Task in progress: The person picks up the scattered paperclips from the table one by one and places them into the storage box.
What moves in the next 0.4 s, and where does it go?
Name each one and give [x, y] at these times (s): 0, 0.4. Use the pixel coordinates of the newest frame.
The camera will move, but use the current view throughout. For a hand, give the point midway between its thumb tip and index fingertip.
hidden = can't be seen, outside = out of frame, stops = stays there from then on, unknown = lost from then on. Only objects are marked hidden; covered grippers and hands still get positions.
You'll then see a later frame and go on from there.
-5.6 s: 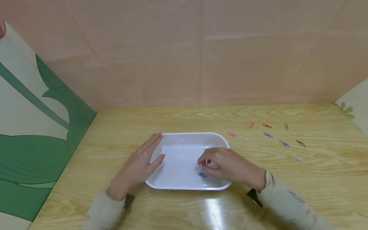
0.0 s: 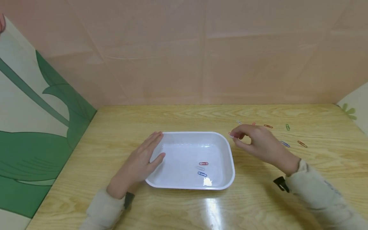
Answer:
white paperclip: [233, 137] [221, 139]
right hand: [240, 139] [230, 141]

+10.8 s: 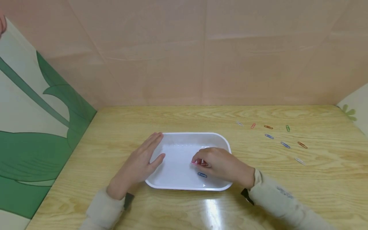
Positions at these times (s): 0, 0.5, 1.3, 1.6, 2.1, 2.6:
right hand: [201, 166] [201, 169] [203, 170] [202, 169] [207, 163] [219, 156]

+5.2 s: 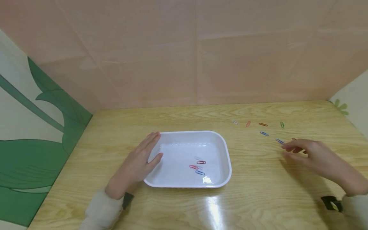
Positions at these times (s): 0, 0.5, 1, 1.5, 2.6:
white paperclip: hidden [292, 156] [293, 157] [292, 158] [277, 152]
right hand: [291, 152] [299, 157] [301, 159] [299, 161] [285, 154]

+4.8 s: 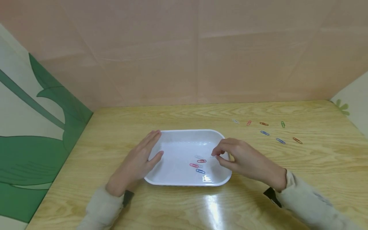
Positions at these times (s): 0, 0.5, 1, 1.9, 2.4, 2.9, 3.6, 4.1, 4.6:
white paperclip: [214, 156] [207, 159] [203, 163] [203, 166] stops
right hand: [222, 159] [214, 161] [212, 165] [211, 167] [211, 164] [215, 157] [231, 149] [245, 147] [256, 146]

